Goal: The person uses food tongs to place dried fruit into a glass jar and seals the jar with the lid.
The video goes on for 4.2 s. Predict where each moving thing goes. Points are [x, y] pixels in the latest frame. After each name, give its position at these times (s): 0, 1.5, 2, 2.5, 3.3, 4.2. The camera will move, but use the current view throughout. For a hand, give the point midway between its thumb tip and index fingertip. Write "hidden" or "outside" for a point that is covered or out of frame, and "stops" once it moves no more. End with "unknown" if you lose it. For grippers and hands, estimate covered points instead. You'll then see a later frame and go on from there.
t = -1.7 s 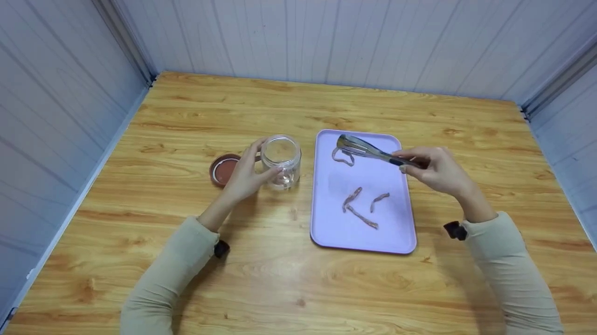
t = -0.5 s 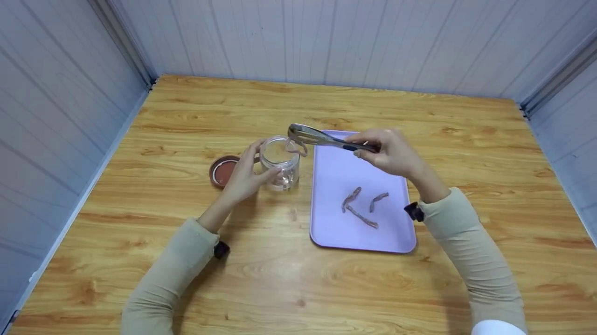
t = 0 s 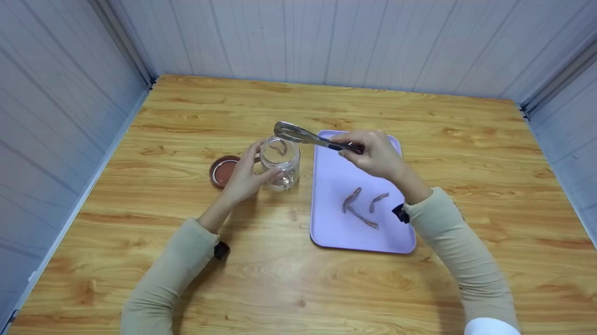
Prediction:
metal food tongs: [326, 142] [385, 160] [403, 182] [409, 187] stops
bent dried fruit strip: [351, 198] [351, 198] [351, 198] [351, 198] [345, 198] [342, 189]
right hand: [332, 146] [388, 163] [404, 183] [408, 186] stops

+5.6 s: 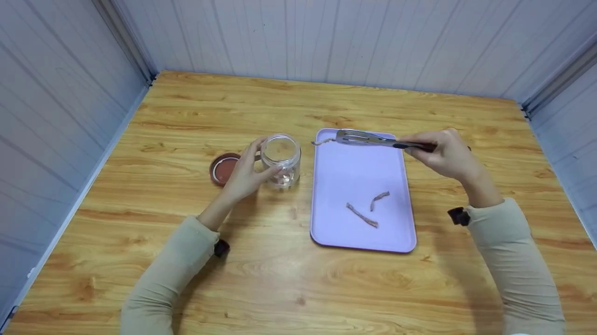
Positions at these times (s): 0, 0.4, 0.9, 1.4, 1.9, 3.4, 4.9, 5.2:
metal food tongs: [396, 143] [376, 141] [361, 140] [355, 140] [377, 139] [433, 199] stops
bent dried fruit strip: [324, 141] [303, 145] [289, 146] hidden hidden hidden hidden hidden
right hand: [400, 145] [378, 142] [359, 140] [352, 141] [377, 141] [434, 200] stops

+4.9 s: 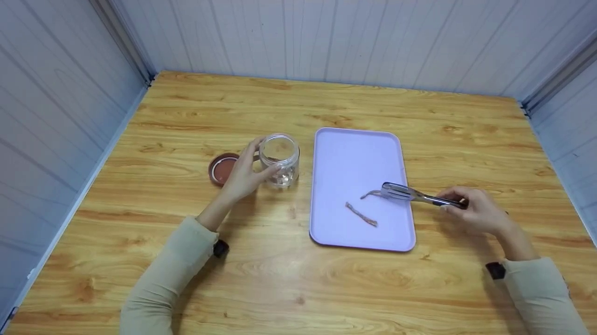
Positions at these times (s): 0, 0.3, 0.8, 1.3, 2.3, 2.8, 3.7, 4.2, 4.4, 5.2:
metal food tongs: [437, 200] [437, 197] [435, 183] [426, 165] [391, 130] [368, 130] [357, 146] [387, 170] [393, 182] [403, 213]
short dried fruit strip: [372, 193] [372, 188] [368, 176] [359, 162] [321, 132] [297, 134] hidden hidden hidden hidden
right hand: [436, 203] [437, 198] [436, 186] [427, 167] [396, 134] [369, 133] [357, 149] [387, 172] [392, 184] [402, 215]

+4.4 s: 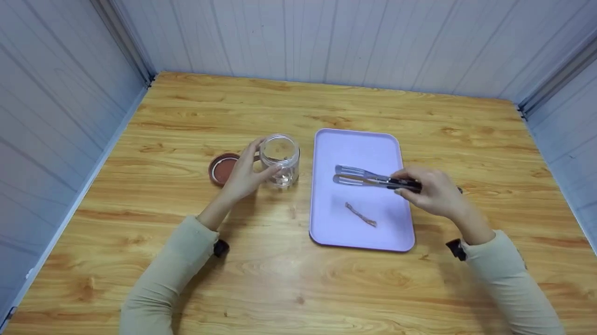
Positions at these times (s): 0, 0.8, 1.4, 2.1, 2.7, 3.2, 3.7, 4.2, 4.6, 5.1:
metal food tongs: [392, 182] [401, 213] [401, 213] [407, 200] [410, 177] [399, 156] [372, 147] [350, 145] [347, 136] [340, 133]
long dried fruit strip: [360, 215] [360, 215] [366, 215] [368, 198] [371, 175] [362, 155] [338, 149] [299, 151] [296, 141] [290, 137]
right hand: [391, 184] [400, 215] [400, 215] [407, 202] [411, 181] [403, 161] [375, 151] [353, 147] [352, 140] [346, 137]

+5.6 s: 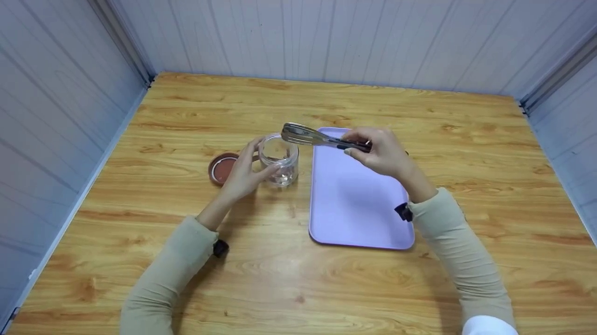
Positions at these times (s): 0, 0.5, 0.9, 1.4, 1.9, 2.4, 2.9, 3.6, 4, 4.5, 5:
metal food tongs: [338, 142] [356, 138] [378, 138] [408, 140] [432, 152] [455, 170] [468, 183] [467, 194] [463, 198] stops
long dried fruit strip: [287, 152] [271, 153] stops
right hand: [340, 144] [360, 141] [382, 141] [407, 144] [430, 152] [451, 168] [464, 179] [462, 186] [459, 190] stops

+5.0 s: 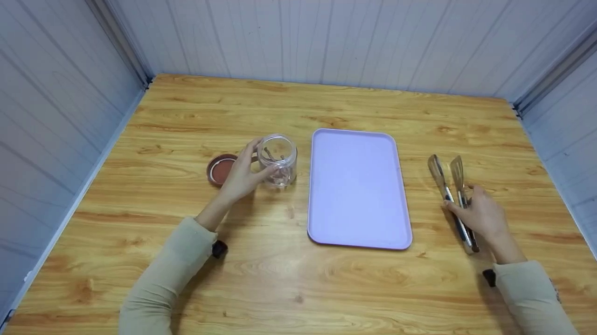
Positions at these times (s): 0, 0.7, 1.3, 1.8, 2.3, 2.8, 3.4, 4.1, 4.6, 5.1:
left hand: [268, 151] [254, 146] [216, 137] [211, 152] [214, 164] [215, 169] [219, 170] [222, 170] [220, 169] [214, 169]
right hand: [454, 192] [466, 170] [435, 160] [388, 152] [344, 142] [309, 149] [286, 155] [278, 156] [278, 156] [284, 149]

